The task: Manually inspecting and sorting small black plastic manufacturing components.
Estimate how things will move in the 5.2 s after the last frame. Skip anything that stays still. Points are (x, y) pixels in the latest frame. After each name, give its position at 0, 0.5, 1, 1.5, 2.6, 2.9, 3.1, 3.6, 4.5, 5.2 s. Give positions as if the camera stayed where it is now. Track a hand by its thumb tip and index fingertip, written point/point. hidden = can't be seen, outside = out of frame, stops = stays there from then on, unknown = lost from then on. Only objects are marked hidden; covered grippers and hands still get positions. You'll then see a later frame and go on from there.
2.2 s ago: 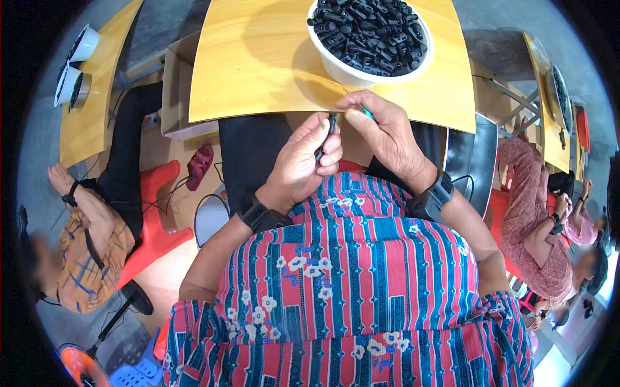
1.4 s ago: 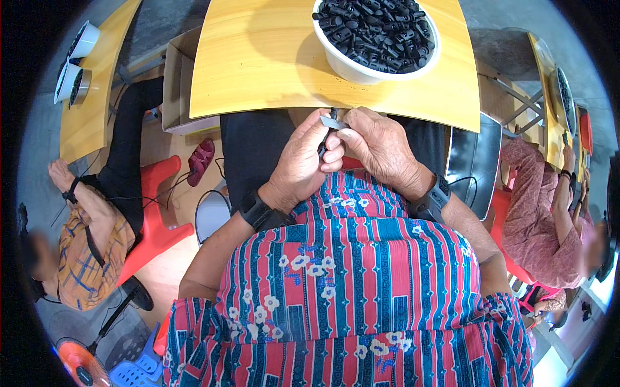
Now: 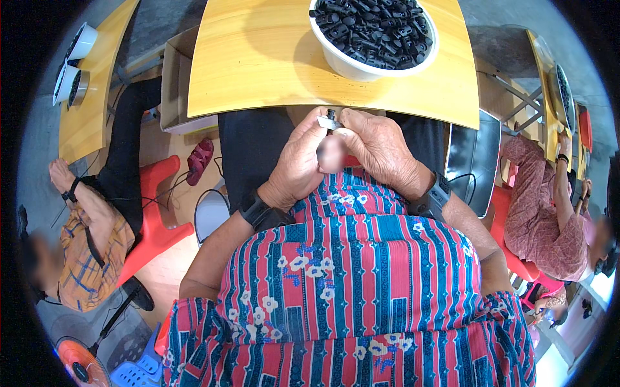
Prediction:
small knife with green handle: (333, 124) (338, 113) (367, 125) (340, 135) (334, 124) (334, 123) (334, 122) (329, 123) (341, 121) (343, 143)
right hand: (338, 131)/(345, 131) (345, 120)/(345, 131) (350, 126)/(342, 108) (339, 142)/(330, 111) (336, 135)/(347, 126) (337, 133)/(346, 126) (337, 131)/(345, 127) (335, 130)/(343, 130) (345, 123)/(346, 129) (344, 143)/(329, 114)

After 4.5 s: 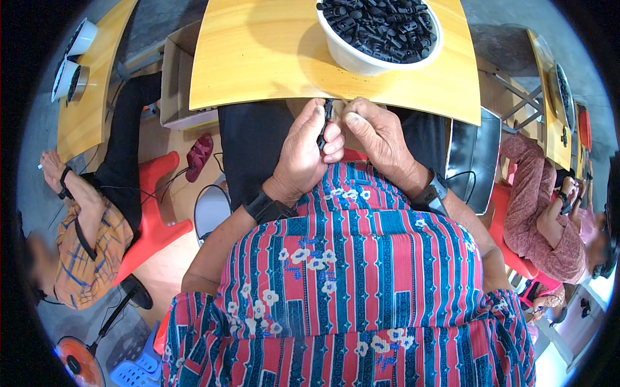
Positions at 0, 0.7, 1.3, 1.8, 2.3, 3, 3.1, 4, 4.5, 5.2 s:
small knife with green handle: (344, 114) (345, 137) (359, 122) (335, 119) (335, 118) (333, 115) (333, 115) (329, 114) (329, 115) (351, 122)
right hand: (348, 117)/(348, 123) (346, 136)/(332, 107) (346, 128)/(342, 106) (338, 129)/(348, 122) (338, 127)/(348, 122) (337, 123)/(347, 123) (337, 123)/(347, 123) (336, 121)/(345, 124) (335, 121)/(345, 126) (338, 126)/(335, 103)

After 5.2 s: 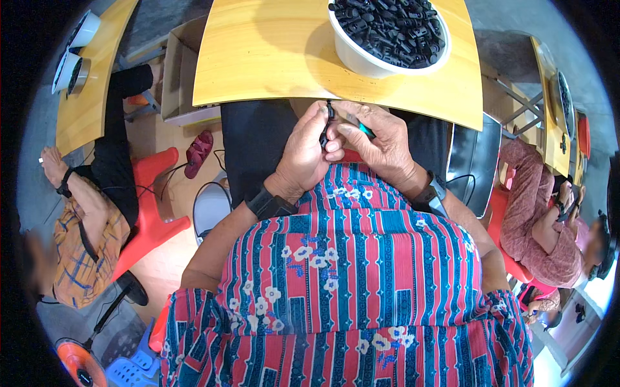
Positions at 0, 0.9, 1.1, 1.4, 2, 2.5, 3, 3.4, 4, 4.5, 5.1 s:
small knife with green handle: (357, 124) (355, 132) (377, 120) (411, 61) (392, 10) (385, 12) (403, 11) (384, 77) (347, 95) (367, 99) (363, 106)
small black plastic part: (329, 112) (329, 135) (331, 135) (333, 136) (342, 139) (340, 140) (335, 138) (336, 129) hidden hidden hidden
small black plastic part: hidden hidden hidden hidden hidden (367, 16) (382, 15) (353, 90) (340, 99) (340, 106) (340, 111)
left hand: (321, 108)/(338, 111) (321, 109)/(345, 117) (324, 109)/(339, 119) (332, 113)/(340, 121) (344, 117)/(351, 124) (344, 120)/(351, 123) (338, 115)/(351, 113) (327, 99)/(346, 92) (333, 102)/(340, 105) (328, 102)/(341, 103) (328, 103)/(346, 110)
right hand: (345, 127)/(342, 104) (347, 137)/(336, 114) (359, 120)/(354, 108) (395, 55)/(392, 42) (385, 22)/(386, 6) (385, 23)/(384, 11) (393, 24)/(396, 13) (366, 95)/(369, 85) (353, 110)/(357, 100) (348, 122)/(345, 100) (353, 119)/(354, 102)

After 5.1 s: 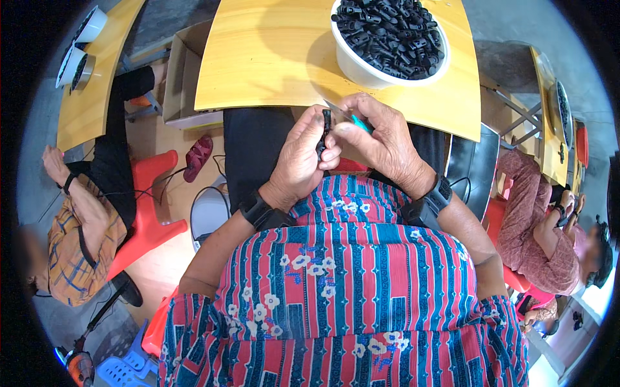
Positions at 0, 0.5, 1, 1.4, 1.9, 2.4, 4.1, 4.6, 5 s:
small knife with green handle: (350, 116) (328, 129) (331, 128) (334, 130) (336, 128) (333, 129) (588, 315) (569, 315) (574, 316)
small black plastic part: (326, 121) (324, 120) (329, 120) (333, 121) (335, 121) (334, 124) (315, 134) stops
left hand: (315, 113)/(332, 119) (316, 116)/(326, 123) (318, 117)/(331, 125) (321, 118)/(337, 122) (323, 117)/(338, 120) (323, 125)/(337, 127) (310, 127)/(318, 136) stops
right hand: (339, 129)/(341, 112) (332, 141)/(344, 135) (335, 140)/(348, 136) (338, 140)/(350, 139) stops

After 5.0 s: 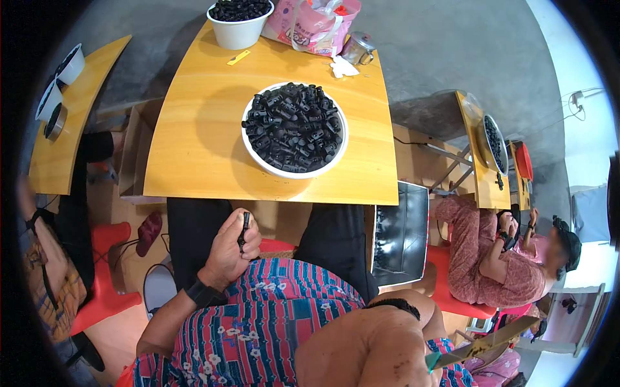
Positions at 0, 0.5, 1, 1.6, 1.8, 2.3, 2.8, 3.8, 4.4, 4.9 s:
small knife with green handle: (475, 347) (474, 363) (331, 197) (263, 224) (261, 225) (259, 222) (258, 219) (255, 218) (256, 219) (256, 213)
small black plastic part: (246, 222) (247, 224) (252, 212) stops
right hand: outside outside (311, 214)/(297, 220) (265, 236)/(268, 230) (263, 237)/(270, 230) unknown

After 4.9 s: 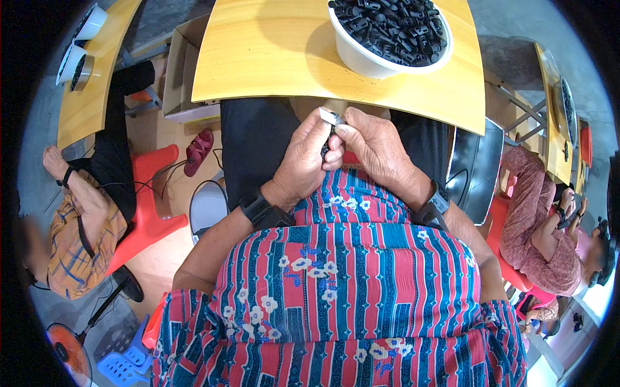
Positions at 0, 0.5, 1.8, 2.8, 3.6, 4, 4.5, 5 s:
small knife with green handle: (333, 118) (350, 129) (335, 126) (330, 124) (341, 133) (338, 138) (365, 123) (364, 118)
small black plastic part: (334, 119) (325, 116) (329, 114) (329, 116) (322, 115) (320, 115) (339, 126) (341, 118)
left hand: (324, 116)/(336, 124) (317, 111)/(336, 116) (320, 113)/(331, 123) (318, 115)/(332, 122) (313, 109)/(331, 119) (309, 109)/(328, 116) (326, 114)/(345, 126) (323, 112)/(342, 123)
right hand: (339, 129)/(346, 133) (338, 138)/(336, 109) (336, 139)/(347, 129) (336, 130)/(344, 134) (337, 138)/(332, 108) (335, 142)/(328, 112) (348, 132)/(340, 110) (344, 127)/(352, 119)

